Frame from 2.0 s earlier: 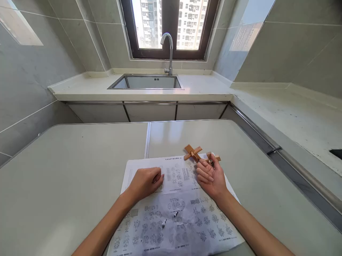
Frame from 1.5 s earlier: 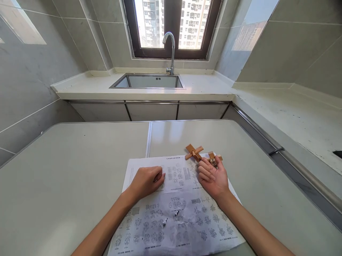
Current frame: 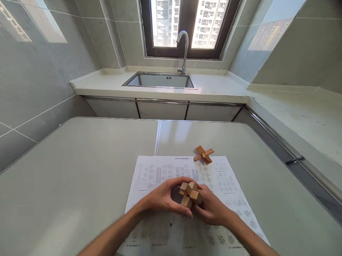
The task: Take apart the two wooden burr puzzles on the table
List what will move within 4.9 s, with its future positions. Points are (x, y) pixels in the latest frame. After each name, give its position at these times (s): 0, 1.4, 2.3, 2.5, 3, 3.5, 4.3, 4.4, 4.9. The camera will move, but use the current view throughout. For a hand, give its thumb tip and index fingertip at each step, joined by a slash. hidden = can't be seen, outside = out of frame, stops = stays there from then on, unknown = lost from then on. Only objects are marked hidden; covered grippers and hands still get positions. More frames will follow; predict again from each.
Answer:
light wooden block burr puzzle: (190, 194) (185, 187) (186, 183) (187, 184) (187, 184) (185, 180) (186, 181) (186, 178) (186, 174)
left hand: (194, 225)/(200, 187) (191, 212)/(191, 179) (196, 202)/(189, 174) (196, 203)/(189, 174) (195, 202)/(190, 174) (194, 196)/(188, 173) (192, 198)/(189, 177) (190, 192)/(186, 174) (180, 182)/(179, 167)
right hand: (187, 205)/(195, 209) (185, 192)/(193, 200) (188, 187)/(189, 188) (189, 187)/(191, 189) (189, 187)/(191, 188) (191, 185)/(188, 177) (192, 181)/(190, 178) (193, 179)/(191, 176) (195, 176)/(194, 173)

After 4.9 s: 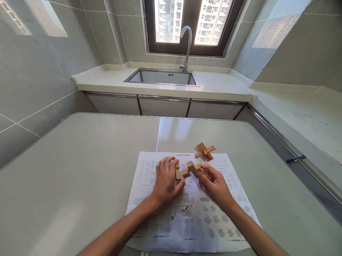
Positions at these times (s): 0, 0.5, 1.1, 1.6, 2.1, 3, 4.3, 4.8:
light wooden block burr puzzle: (187, 170) (190, 170) (190, 169) (191, 170) (191, 172) (186, 180) (179, 169) (183, 171)
left hand: (181, 177)/(181, 163) (191, 180)/(188, 175) (188, 175)/(189, 177) (189, 178)/(190, 179) (189, 178)/(190, 178) (189, 179)/(186, 181) (171, 168)/(164, 174) (186, 190)/(175, 172)
right hand: (197, 171)/(195, 168) (196, 172)/(194, 169) (196, 171)/(198, 182) (197, 172)/(196, 183) (199, 173)/(197, 189) (187, 194)/(198, 201) (195, 172)/(197, 176) (193, 175)/(192, 170)

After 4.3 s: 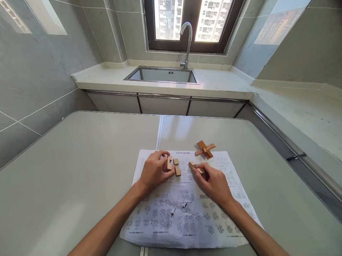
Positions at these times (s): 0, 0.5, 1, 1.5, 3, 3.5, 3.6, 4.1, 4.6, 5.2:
light wooden block burr puzzle: (178, 167) (183, 169) (182, 170) (180, 171) (163, 157) (152, 152) (152, 152) (150, 156) stops
left hand: (171, 166)/(164, 171) (185, 187)/(175, 170) (185, 185)/(182, 161) (184, 184)/(182, 162) (170, 160)/(169, 151) (158, 154)/(157, 151) (158, 154)/(158, 149) (187, 184)/(196, 169) stops
right hand: (194, 170)/(197, 173) (192, 173)/(191, 168) (189, 177)/(188, 170) (189, 181)/(186, 174) (191, 179)/(186, 174) (191, 178)/(187, 174) (191, 178)/(187, 174) (192, 178)/(187, 177) (191, 178)/(187, 179) (191, 178)/(188, 180)

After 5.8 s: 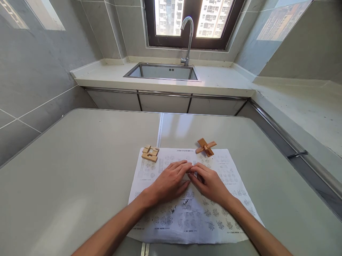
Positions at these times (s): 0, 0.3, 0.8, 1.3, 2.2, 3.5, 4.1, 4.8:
brown notched flat puzzle piece: (206, 147) (206, 147) (206, 147) (206, 147) (196, 155) (187, 173) (183, 174) (183, 176)
brown notched flat puzzle piece: (206, 147) (206, 147) (206, 147) (206, 147) (195, 156) (188, 176) stops
brown slotted flat puzzle piece: (206, 147) (206, 147) (206, 147) (206, 147) (196, 156) (189, 176) (187, 175) (186, 177)
left hand: (188, 181)/(196, 168) (188, 181)/(194, 164) (188, 181)/(193, 164) (188, 182)/(193, 164) (187, 181)/(194, 168) (195, 194)/(192, 160) (194, 194)/(189, 161) (192, 199)/(188, 163)
right hand: (192, 175)/(188, 176) (192, 173)/(189, 165) (199, 164)/(207, 149) (202, 163)/(205, 146) (203, 161)/(204, 164) (196, 169)/(193, 172) (195, 169)/(195, 172) (192, 169)/(192, 175)

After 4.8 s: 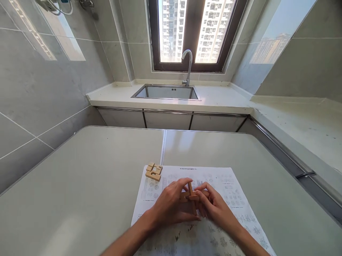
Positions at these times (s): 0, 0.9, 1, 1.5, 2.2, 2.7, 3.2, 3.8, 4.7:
brown notched flat puzzle piece: (188, 198) (180, 187) (176, 182) (181, 183) (167, 180) stops
brown notched flat puzzle piece: (191, 197) (195, 177) (195, 177) (194, 178) (192, 180) (192, 188) stops
brown slotted flat puzzle piece: (192, 198) (197, 179) (197, 179) (197, 181) (195, 183) (194, 190) (195, 191) (196, 189) (198, 190)
left hand: (198, 224)/(193, 183) (183, 187)/(185, 183) (179, 181)/(181, 176) (182, 183)/(185, 178) (173, 178)/(178, 170) (182, 181)/(187, 183) (184, 181)/(188, 183) stops
right hand: (197, 190)/(198, 196) (205, 181)/(202, 184) (206, 181)/(203, 184) (205, 180)/(201, 183) (203, 183)/(200, 185) (205, 189)/(194, 183) (206, 193)/(191, 184) (205, 191)/(194, 183) (203, 192)/(194, 184)

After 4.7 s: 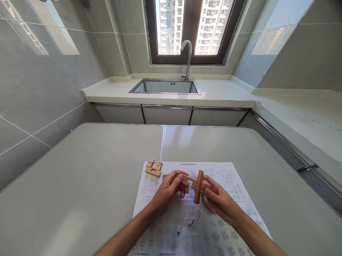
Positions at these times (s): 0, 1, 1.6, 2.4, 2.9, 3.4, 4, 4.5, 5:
brown notched flat puzzle piece: (193, 183) (193, 183) (193, 182) (194, 182) (194, 182) (194, 182) (192, 185) (193, 189) (186, 181)
brown slotted flat puzzle piece: (199, 186) (200, 187) (201, 188) (203, 186) (205, 184) (209, 184) (207, 184) (207, 184) (202, 187)
left hand: (183, 175)/(188, 178) (184, 174)/(188, 178) (184, 173)/(188, 177) (185, 174)/(189, 179) (185, 175)/(189, 179) (186, 175)/(189, 179) (189, 183)/(188, 183) (191, 193)/(190, 191) (185, 186)/(186, 181)
right hand: (204, 188)/(195, 180) (204, 187)/(197, 181) (202, 186)/(197, 181) (205, 182)/(199, 183) (207, 180)/(199, 180) (208, 177)/(209, 188) (206, 177)/(206, 170) (207, 176)/(209, 172) (201, 180)/(203, 176)

